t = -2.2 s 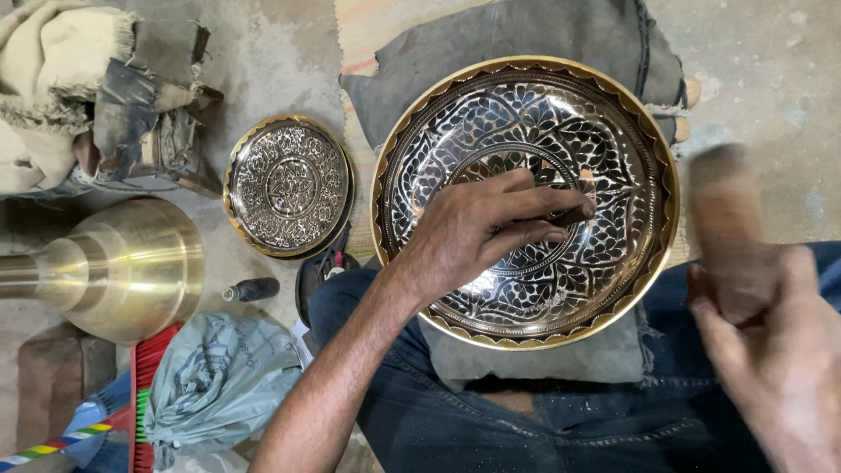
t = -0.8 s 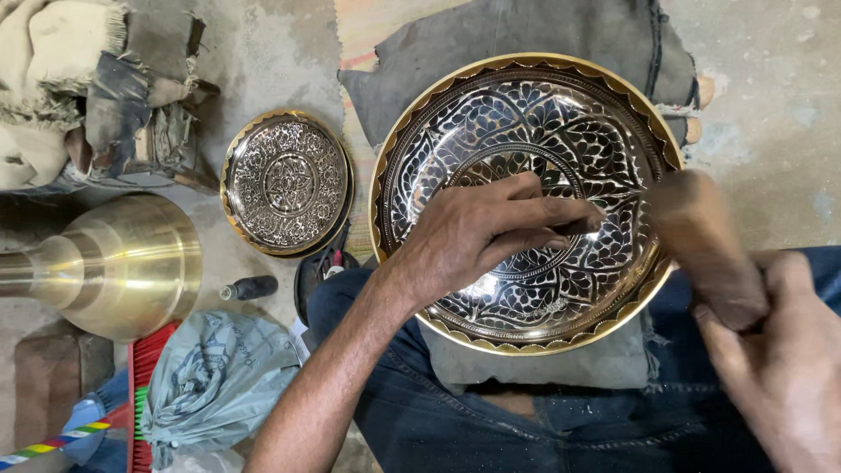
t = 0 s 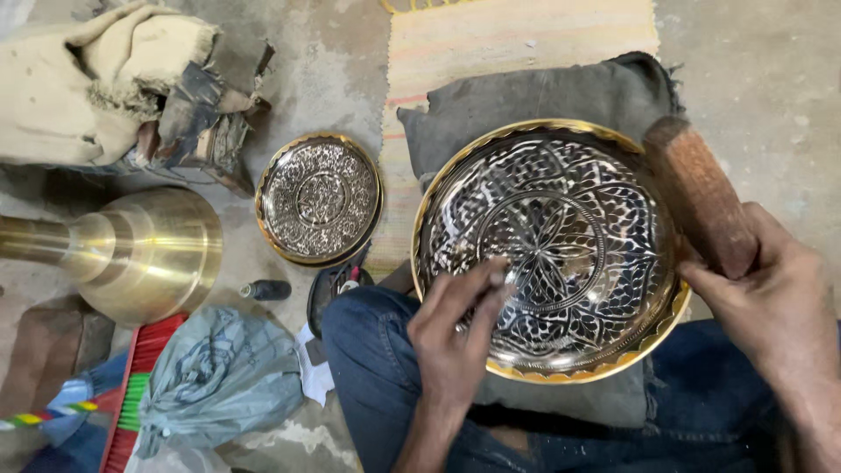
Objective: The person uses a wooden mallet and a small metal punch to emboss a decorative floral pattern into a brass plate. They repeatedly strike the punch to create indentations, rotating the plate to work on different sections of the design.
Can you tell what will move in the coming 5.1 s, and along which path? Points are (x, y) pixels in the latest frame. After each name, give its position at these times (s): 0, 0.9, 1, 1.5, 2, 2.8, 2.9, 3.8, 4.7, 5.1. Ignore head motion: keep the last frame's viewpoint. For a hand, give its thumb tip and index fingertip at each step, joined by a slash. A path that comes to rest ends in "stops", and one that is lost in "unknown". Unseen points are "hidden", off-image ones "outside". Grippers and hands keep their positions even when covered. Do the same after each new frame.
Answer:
wooden mallet: (702, 197) (702, 281) (701, 234) (616, 173) (625, 164) (625, 182) (627, 167) (642, 145) (632, 207) (636, 218)
small metal punch: (503, 277) (536, 227) (533, 223) (543, 223) (535, 226) (539, 225) (541, 224) (544, 225) (547, 231) (547, 234)
large floral-patterned brass plate: (552, 251) (568, 262) stops
left hand: (507, 285)/(495, 255) (549, 242)/(536, 215) (548, 241)/(536, 217) (554, 243)/(543, 217) (550, 242)/(535, 212) (551, 243)/(537, 209) (550, 244)/(539, 210) (554, 247)/(543, 209) stops
right hand: (683, 265)/(702, 237) (712, 340)/(740, 295) (718, 293)/(745, 246) (678, 183)/(681, 148) (679, 210)/(695, 160) (668, 196)/(689, 152) (678, 216)/(699, 172) (698, 212)/(716, 161) (689, 242)/(713, 206) (697, 251)/(710, 205)

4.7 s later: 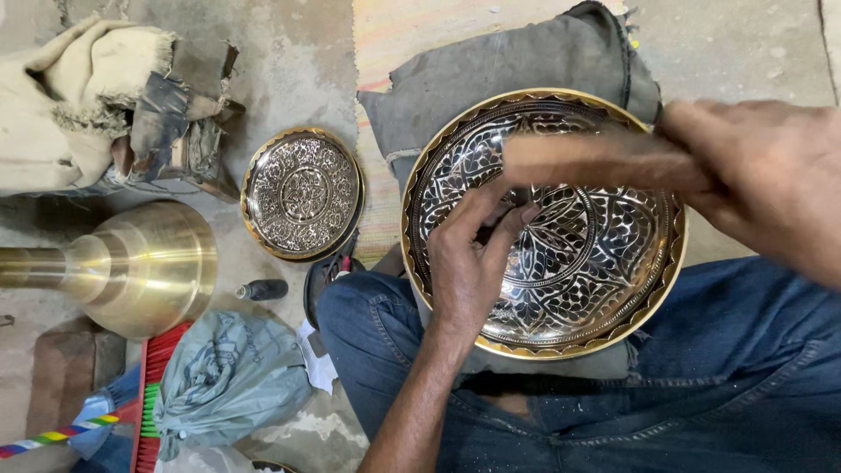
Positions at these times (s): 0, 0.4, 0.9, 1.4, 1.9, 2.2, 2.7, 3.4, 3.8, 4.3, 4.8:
wooden mallet: (605, 162) (610, 172) (606, 175) (624, 145) (605, 183) (614, 192) (611, 201) (610, 182) (630, 162) (624, 163) (607, 199)
left hand: (527, 212)/(515, 173) (527, 212)/(516, 169) (532, 218)/(525, 185) (534, 219)/(529, 173) (530, 220)/(523, 190) (535, 219)/(531, 185) (530, 223)/(520, 185) (526, 221)/(516, 180) (528, 225)/(519, 182) (524, 224)/(524, 187) (524, 226)/(520, 190)
right hand: (664, 189)/(683, 150) (673, 198)/(682, 150) (671, 209)/(680, 167) (671, 209)/(688, 164) (674, 215)/(695, 183) (681, 226)/(680, 182) (679, 239)/(694, 203) (673, 221)/(690, 195) (667, 216)/(680, 170) (673, 234)/(685, 183) (666, 237)/(667, 191)

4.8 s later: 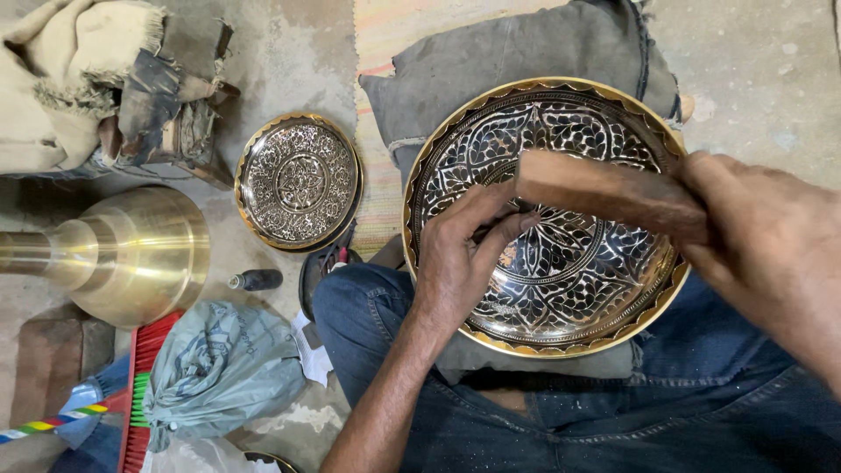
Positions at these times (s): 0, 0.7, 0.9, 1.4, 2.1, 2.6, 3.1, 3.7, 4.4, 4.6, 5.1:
wooden mallet: (614, 194) (718, 212) (740, 110) (635, 175) (615, 137) (618, 127) (611, 149) (616, 160) (611, 183) (604, 186) (610, 182)
small metal punch: (524, 206) (452, 235) (503, 267) (514, 199) (524, 200) (525, 200) (524, 202) (526, 203) (526, 208) (525, 210) (521, 214)
left hand: (529, 221)/(526, 184) (465, 243)/(453, 215) (523, 281)/(509, 253) (529, 216)/(513, 182) (530, 219)/(520, 184) (534, 219)/(520, 188) (531, 222)/(519, 191) (531, 219)/(523, 186) (524, 222)/(516, 188) (523, 222)/(519, 183) (525, 229)/(517, 198)
right hand: (673, 235)/(676, 188) (682, 265)/(718, 238) (690, 177)/(713, 144) (679, 214)/(688, 161) (683, 171)/(677, 116) (675, 172)/(678, 119) (666, 189)/(690, 151) (673, 188)/(684, 138) (672, 207)/(684, 154) (669, 208)/(690, 173) (670, 209)/(677, 162)

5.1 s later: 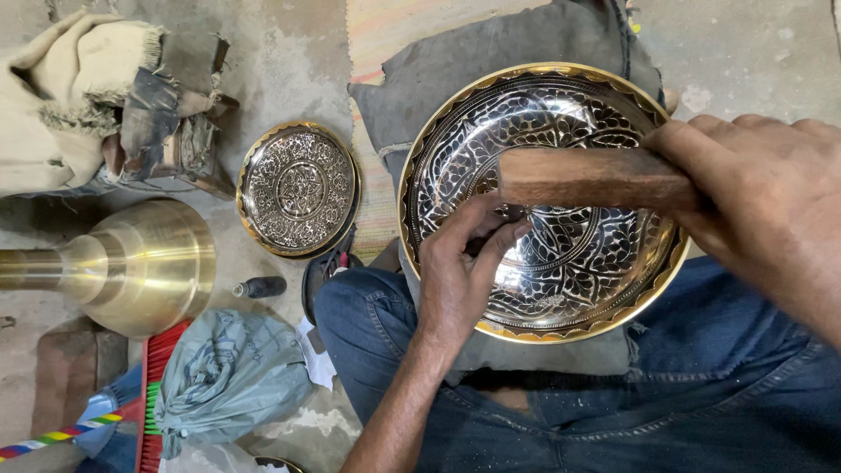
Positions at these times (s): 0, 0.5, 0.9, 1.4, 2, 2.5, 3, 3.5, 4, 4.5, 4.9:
wooden mallet: (602, 179) (594, 185) (596, 190) (611, 137) (607, 192) (615, 192) (606, 191) (597, 178) (599, 143) (599, 189) (605, 164)
right hand: (663, 204)/(667, 156) (652, 199)/(668, 161) (654, 205)/(664, 169) (663, 205)/(671, 150) (678, 219)/(678, 178) (674, 220)/(667, 171) (675, 238)/(671, 195) (652, 202)/(653, 156) (659, 206)/(657, 153) (667, 212)/(660, 167) (672, 210)/(669, 162)

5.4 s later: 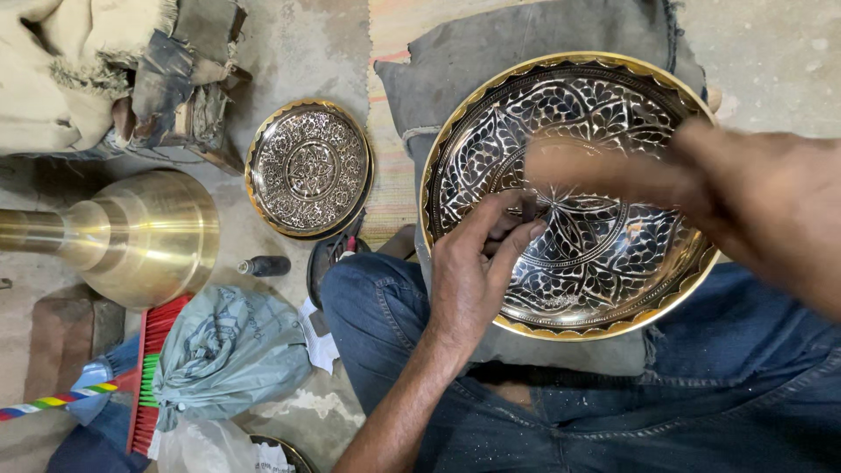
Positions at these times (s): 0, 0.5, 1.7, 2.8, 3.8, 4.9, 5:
wooden mallet: (622, 175) (618, 190) (633, 197) (627, 200) (696, 189) (610, 180) (610, 167)
small metal punch: (528, 209) (531, 214) (531, 211) (531, 216) (560, 219) (532, 214) (529, 209)
left hand: (535, 233)/(525, 201) (536, 234)/(523, 203) (535, 232)/(525, 197) (535, 235)/(528, 201) (567, 241)/(560, 207) (540, 232)/(526, 199) (540, 230)/(528, 202)
right hand: (690, 201)/(701, 176) (683, 216)/(684, 172) (710, 238)/(701, 186) (684, 231)/(684, 185) (712, 241)/(734, 191) (673, 196)/(673, 139) (664, 188)/(673, 141)

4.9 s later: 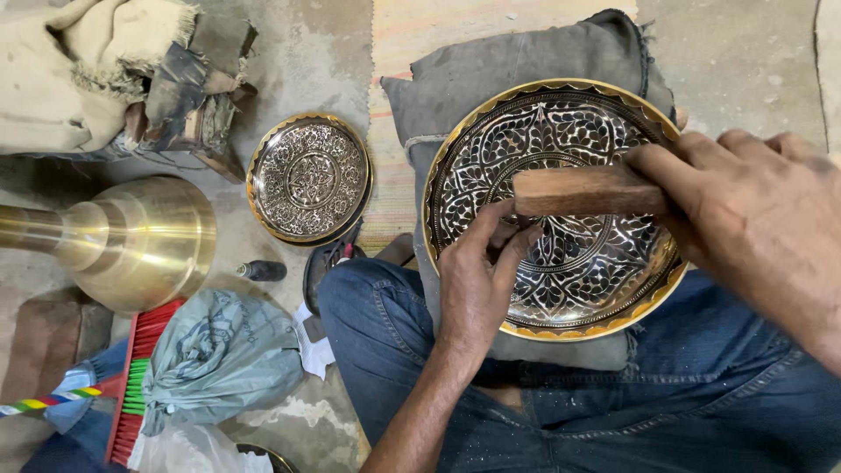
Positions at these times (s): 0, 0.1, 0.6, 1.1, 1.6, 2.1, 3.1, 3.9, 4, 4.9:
wooden mallet: (594, 191) (594, 178) (598, 160) (596, 196) (590, 198) (600, 156) (598, 175) (603, 161) (598, 201) (603, 203)
right hand: (650, 205)/(648, 154) (642, 198)/(649, 156) (655, 203)/(662, 161) (653, 213)/(656, 165) (651, 204)/(671, 182) (649, 200)/(661, 158) (652, 210)/(671, 180) (652, 214)/(659, 177) (649, 220)/(649, 180) (666, 225)/(675, 202)

